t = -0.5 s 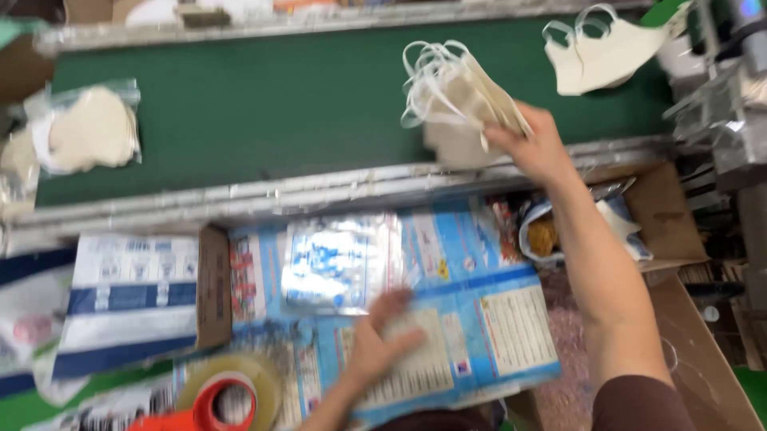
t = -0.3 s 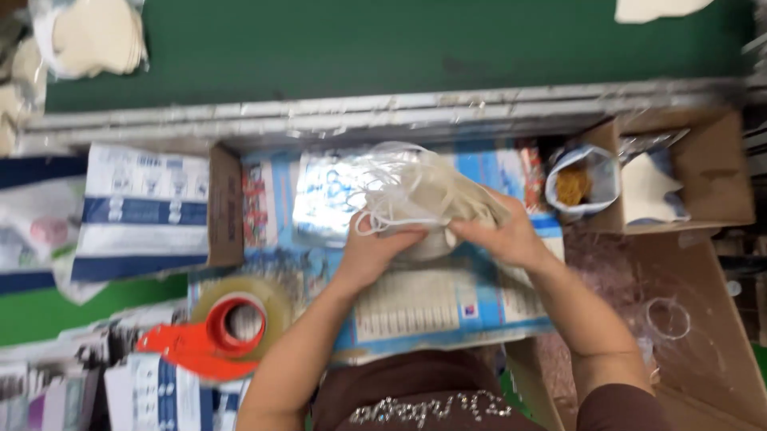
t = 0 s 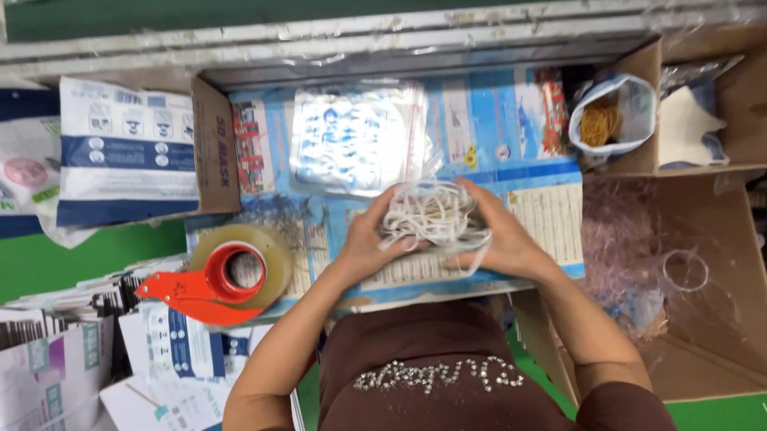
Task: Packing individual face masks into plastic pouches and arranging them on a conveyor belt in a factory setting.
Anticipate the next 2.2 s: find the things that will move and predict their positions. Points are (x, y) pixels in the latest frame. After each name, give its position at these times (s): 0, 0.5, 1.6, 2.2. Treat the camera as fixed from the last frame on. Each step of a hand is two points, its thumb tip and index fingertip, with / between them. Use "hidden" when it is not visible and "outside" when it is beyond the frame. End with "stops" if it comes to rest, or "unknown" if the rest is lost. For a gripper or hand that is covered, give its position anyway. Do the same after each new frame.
stack of cream face masks with white ear loops: (434, 220) (451, 223) (448, 303) (443, 149)
left hand: (418, 240)/(409, 201) (394, 283)/(420, 227) (439, 289)/(458, 261) (384, 150)/(383, 146)
right hand: (450, 263)/(457, 182) (458, 259)/(462, 224) (438, 265)/(436, 220) (424, 174)/(424, 153)

